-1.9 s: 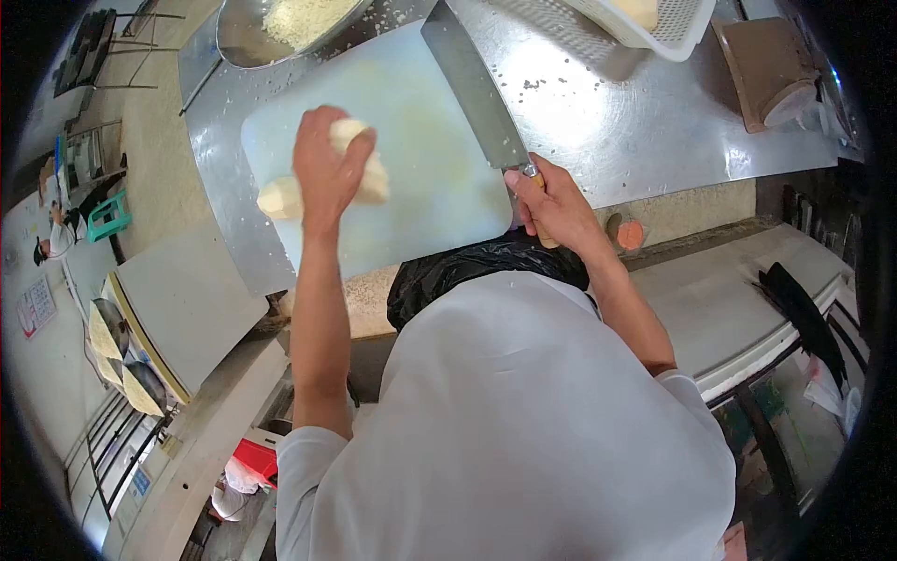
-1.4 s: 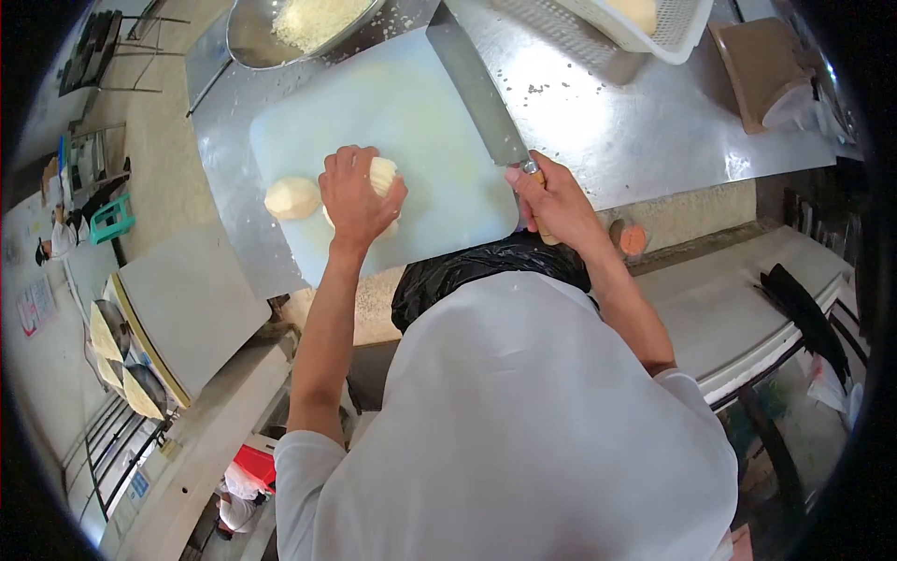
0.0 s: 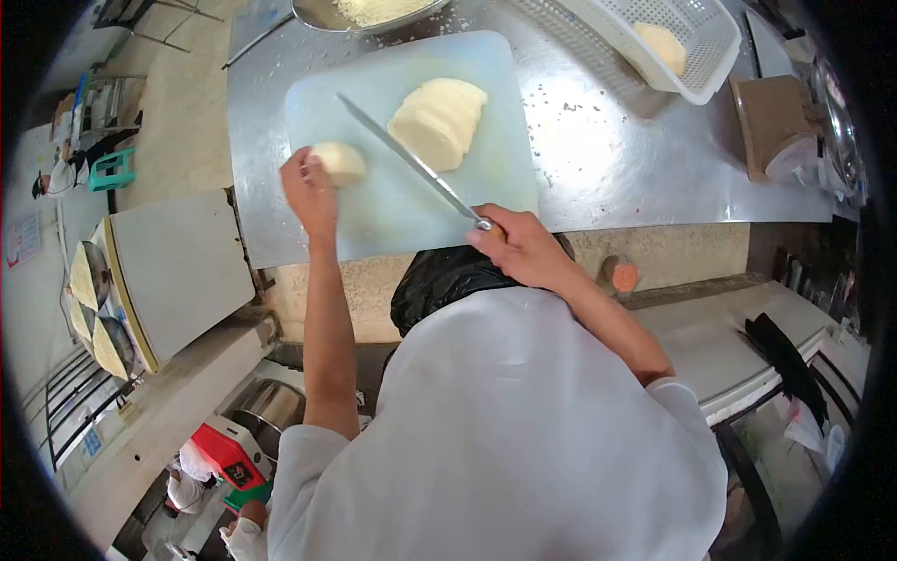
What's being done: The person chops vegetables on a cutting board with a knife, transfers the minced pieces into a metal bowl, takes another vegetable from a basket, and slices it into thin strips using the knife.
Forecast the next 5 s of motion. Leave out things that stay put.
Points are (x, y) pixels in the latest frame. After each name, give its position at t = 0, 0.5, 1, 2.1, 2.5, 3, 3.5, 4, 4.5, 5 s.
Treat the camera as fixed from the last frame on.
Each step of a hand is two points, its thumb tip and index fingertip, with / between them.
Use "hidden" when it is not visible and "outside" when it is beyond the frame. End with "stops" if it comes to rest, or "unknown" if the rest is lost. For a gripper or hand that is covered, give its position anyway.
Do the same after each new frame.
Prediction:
steel cleaver with wooden handle: (416, 164) (406, 163) (392, 163) (362, 145) (358, 145) (361, 156) (365, 156) (356, 151) (365, 165) (359, 165)
small peeled potato half: (336, 164) (368, 172) (375, 170) (373, 163) stops
left hand: (317, 158)/(309, 150) (364, 171)/(361, 160) (369, 163)/(376, 148) (366, 166)/(370, 152) (366, 166)/(367, 150) (365, 171)/(366, 158) (365, 172)/(364, 159) (363, 169)/(362, 158) (363, 181)/(366, 168) (362, 181)/(364, 171)
right hand: (471, 236)/(472, 220) (446, 229)/(461, 226) (439, 233)/(454, 229) (400, 202)/(420, 201) (397, 201)/(412, 192) (405, 216)/(426, 219) (404, 217)/(426, 220) (397, 207)/(415, 204) (411, 234)/(430, 229) (403, 232)/(428, 231)

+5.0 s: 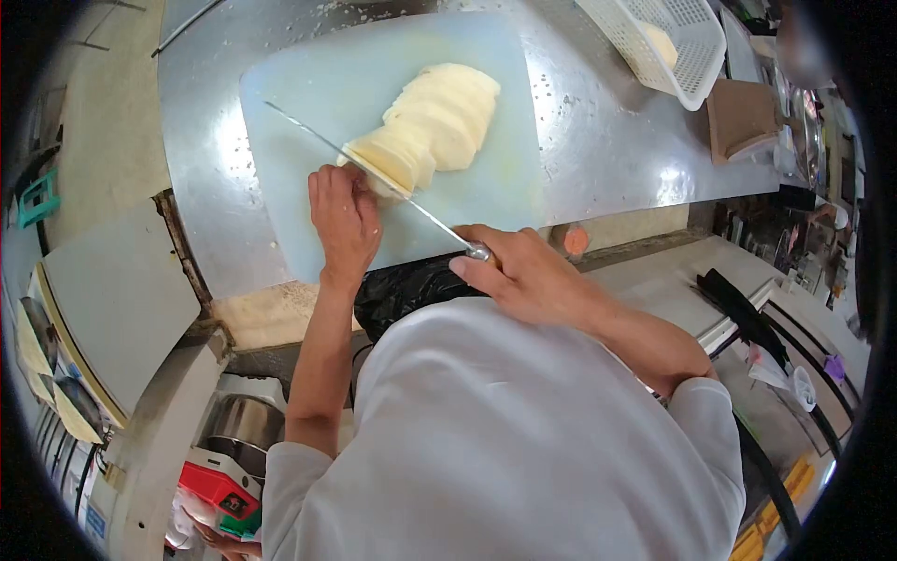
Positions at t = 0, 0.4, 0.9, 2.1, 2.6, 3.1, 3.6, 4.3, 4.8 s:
steel cleaver with wooden handle: (374, 175) (365, 172) (369, 178) (339, 172) (330, 175) (332, 183) (335, 188) (334, 183) (341, 189)
left hand: (358, 188)/(360, 175) (358, 189)/(361, 177) (355, 191)/(357, 179) (355, 199)/(355, 187) (354, 201)/(353, 191) (353, 205)/(352, 197) stops
right hand: (455, 262)/(462, 249) (445, 254)/(458, 251) (447, 262)/(460, 257) (412, 245)/(425, 233) (403, 244)/(411, 220) (411, 261)/(424, 247) (408, 258)/(422, 247) (402, 249)/(405, 224) (410, 262)/(423, 241)

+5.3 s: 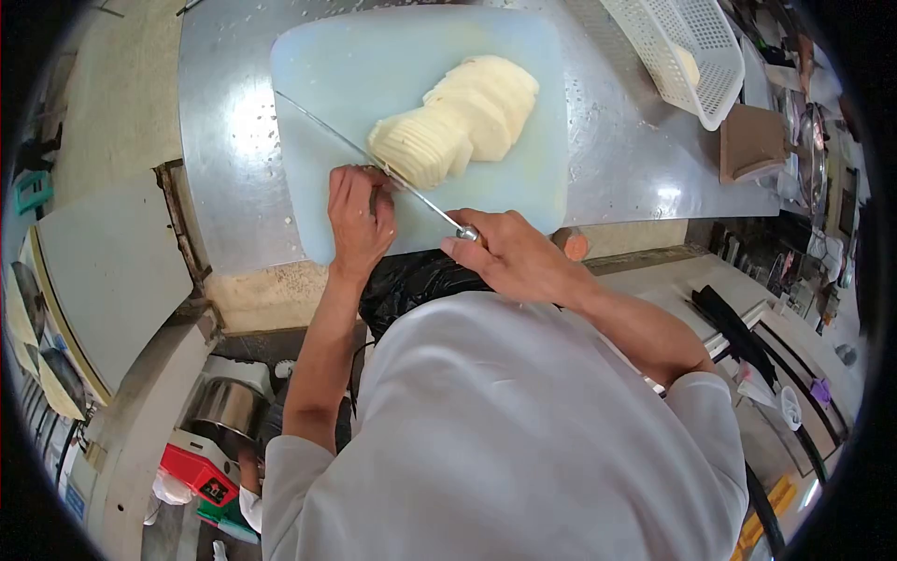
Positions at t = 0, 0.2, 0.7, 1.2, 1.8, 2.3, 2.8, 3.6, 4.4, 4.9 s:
steel cleaver with wooden handle: (374, 161) (356, 153) (380, 159) (375, 161) (369, 160) (414, 127) (565, 122) (579, 123) (520, 115) (513, 107)
large stack of peeled potato slices: (485, 105) (485, 105) (485, 105) (485, 105) (485, 105) (485, 105) (485, 105) (481, 102) (465, 126) (465, 126)
small peeled potato half: (416, 147) (417, 147) (418, 146) (418, 147) (417, 148) (420, 150) (443, 143) (423, 150) (416, 169) (409, 167)
left hand: (377, 191)/(381, 182) (374, 190)/(379, 181) (379, 189)/(384, 180) (376, 192)/(380, 182) (376, 191)/(378, 184) (393, 181)/(383, 164) (458, 161)/(443, 106) (513, 126)/(529, 81) (398, 121)/(380, 90) (376, 138)/(355, 103)
right hand: (446, 243)/(449, 222) (420, 219)/(427, 210) (444, 237)/(456, 240) (442, 242)/(452, 240) (431, 236)/(448, 239) (475, 229)/(473, 206) (566, 197)/(557, 191) (592, 191)/(569, 197) (553, 195)/(550, 166) (557, 193)/(550, 166)

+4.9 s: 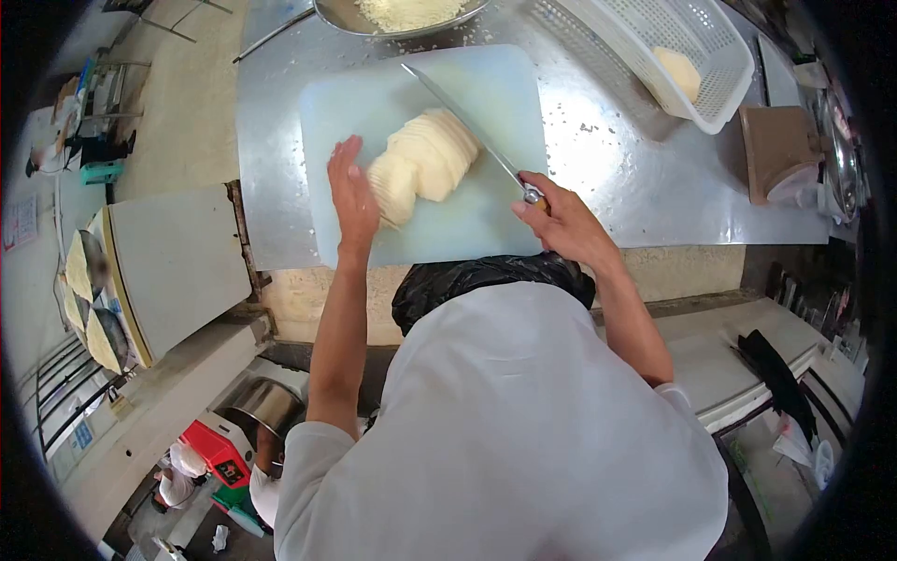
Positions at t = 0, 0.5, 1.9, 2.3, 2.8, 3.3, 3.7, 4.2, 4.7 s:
steel cleaver with wooden handle: (474, 133) (472, 131) (484, 132) (465, 114) (463, 114) (464, 123) (455, 115) (448, 116) (447, 123)
left hand: (362, 166)/(352, 140) (384, 196)/(335, 167) (447, 149)/(460, 123) (449, 146)/(458, 119) (451, 146)/(451, 120) (450, 142)/(448, 116) (447, 141)/(449, 120) (439, 150)/(440, 122) (440, 149)/(438, 121)
right hand: (514, 207)/(522, 186) (513, 206)/(519, 182) (512, 193)/(516, 184) (502, 182)/(507, 176) (494, 179)/(502, 172) (494, 188)/(502, 189) (488, 179)/(495, 180) (484, 180)/(491, 173) (479, 186)/(487, 175)

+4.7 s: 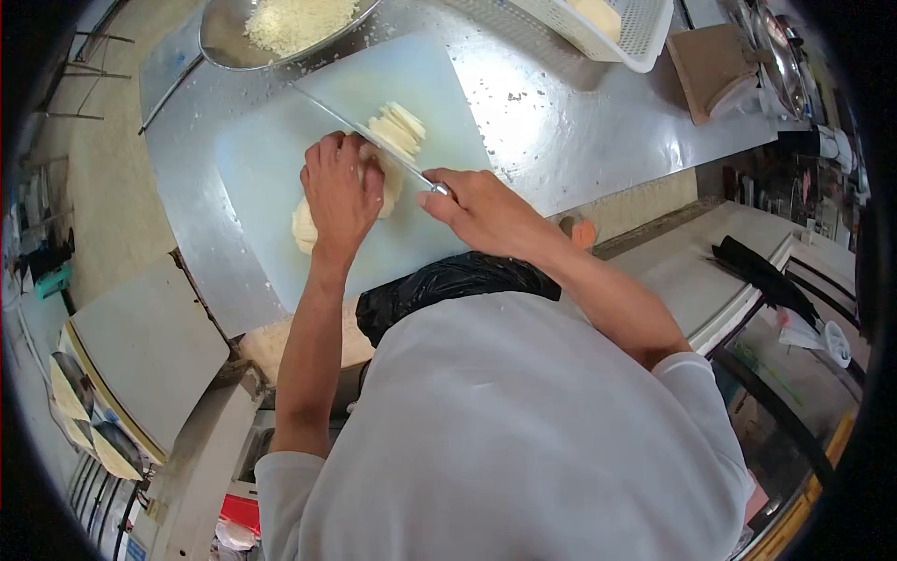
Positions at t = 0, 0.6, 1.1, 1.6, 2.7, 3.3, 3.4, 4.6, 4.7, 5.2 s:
steel cleaver with wooden handle: (370, 137) (365, 137) (358, 135) (358, 138) (358, 147) (356, 149) (356, 149) (346, 156) (350, 161) (346, 168)
left hand: (370, 165)/(360, 137) (369, 162)/(356, 144) (364, 174)/(360, 148) (362, 172)/(354, 145) (363, 173)/(350, 148) (359, 187)/(359, 159) (357, 188)/(358, 159) (356, 185)/(348, 162) (356, 186)/(347, 162) (349, 187)/(345, 165)
right hand: (423, 195)/(426, 179) (419, 198)/(432, 196) (415, 194)/(432, 198) (412, 197)/(430, 206) (414, 208)/(430, 214) (415, 213)/(435, 223) (411, 209)/(430, 219) (404, 221)/(424, 224) (406, 225)/(425, 225) (410, 237)/(426, 236)

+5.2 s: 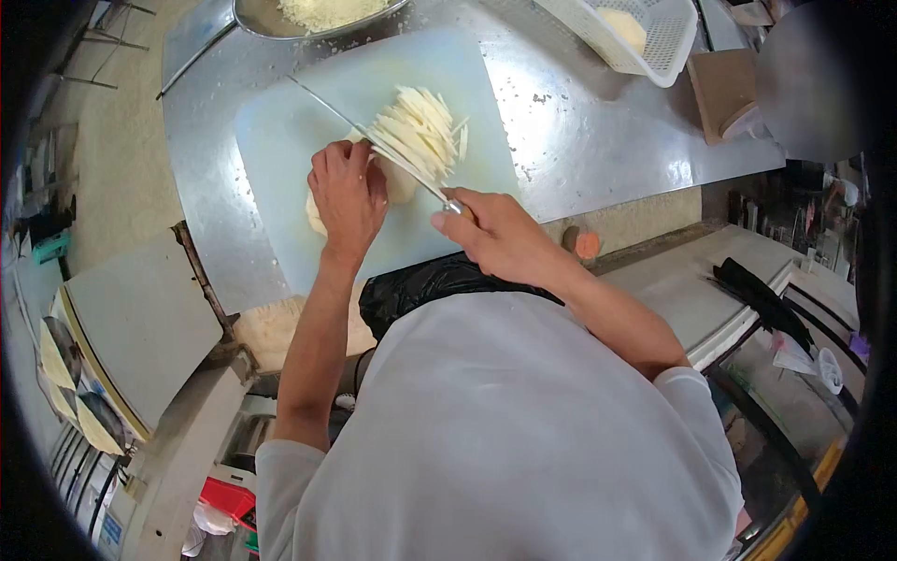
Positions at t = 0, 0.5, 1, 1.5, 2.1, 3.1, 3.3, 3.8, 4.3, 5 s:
steel cleaver with wooden handle: (376, 144) (366, 139) (370, 139) (413, 133) (414, 119) (438, 110) (426, 107) (417, 131) (429, 147) (464, 120)
large stack of peeled potato slices: (406, 144) (404, 140) (407, 143) (429, 148) (440, 151) (473, 142) (467, 142) (464, 148) (457, 153) (457, 153)
left hand: (372, 167)/(371, 145) (370, 169)/(367, 145) (370, 167)/(366, 150) (402, 221)/(384, 215) (406, 214)/(387, 207) (417, 156)/(403, 162) (444, 155)/(437, 146) (434, 138)/(414, 128) (423, 51)/(424, 48) (379, 186)/(386, 173)
right hand: (436, 219)/(448, 221) (424, 205)/(441, 216) (421, 202)/(437, 211) (466, 201)/(470, 205) (470, 192)/(479, 163) (493, 189)/(503, 155) (484, 193)/(501, 142) (472, 201)/(488, 144) (478, 224)/(487, 171) (498, 198)/(502, 171)

